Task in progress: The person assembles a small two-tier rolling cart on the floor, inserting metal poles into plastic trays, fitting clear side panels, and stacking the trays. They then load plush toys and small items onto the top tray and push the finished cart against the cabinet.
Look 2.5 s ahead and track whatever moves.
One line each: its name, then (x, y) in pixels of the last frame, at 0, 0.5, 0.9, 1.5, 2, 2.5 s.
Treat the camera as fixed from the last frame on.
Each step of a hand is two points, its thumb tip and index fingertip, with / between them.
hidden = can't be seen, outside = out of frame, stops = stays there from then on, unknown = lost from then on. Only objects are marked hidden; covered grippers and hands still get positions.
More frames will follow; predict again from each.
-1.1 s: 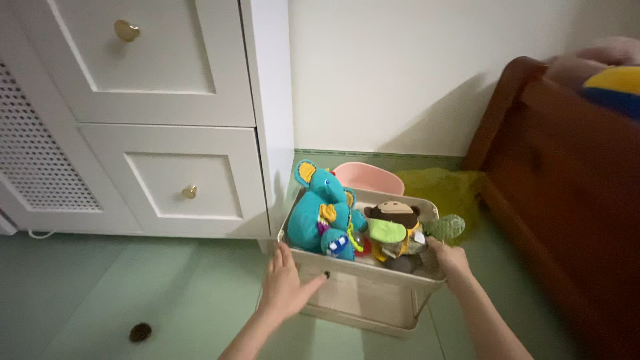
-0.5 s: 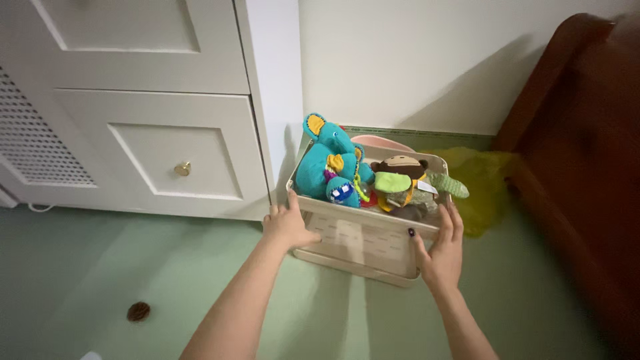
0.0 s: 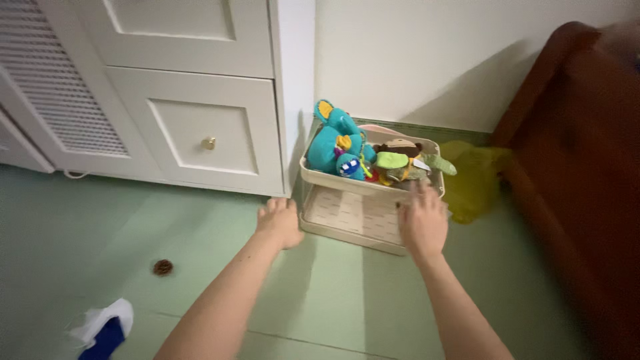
beige two-tier cart with plush toys: (368, 190) (367, 180) (369, 175) (362, 179) stops
left hand: (299, 235)/(289, 198) (326, 219)/(318, 176) (335, 203)/(313, 165) (306, 160)/(317, 168) (216, 151)/(244, 146) (81, 189)/(161, 168)
right hand: (402, 208)/(416, 182) (383, 213)/(394, 180) (381, 205)/(390, 172) (398, 189)/(405, 169) (452, 175)/(431, 157) (523, 119)/(473, 88)

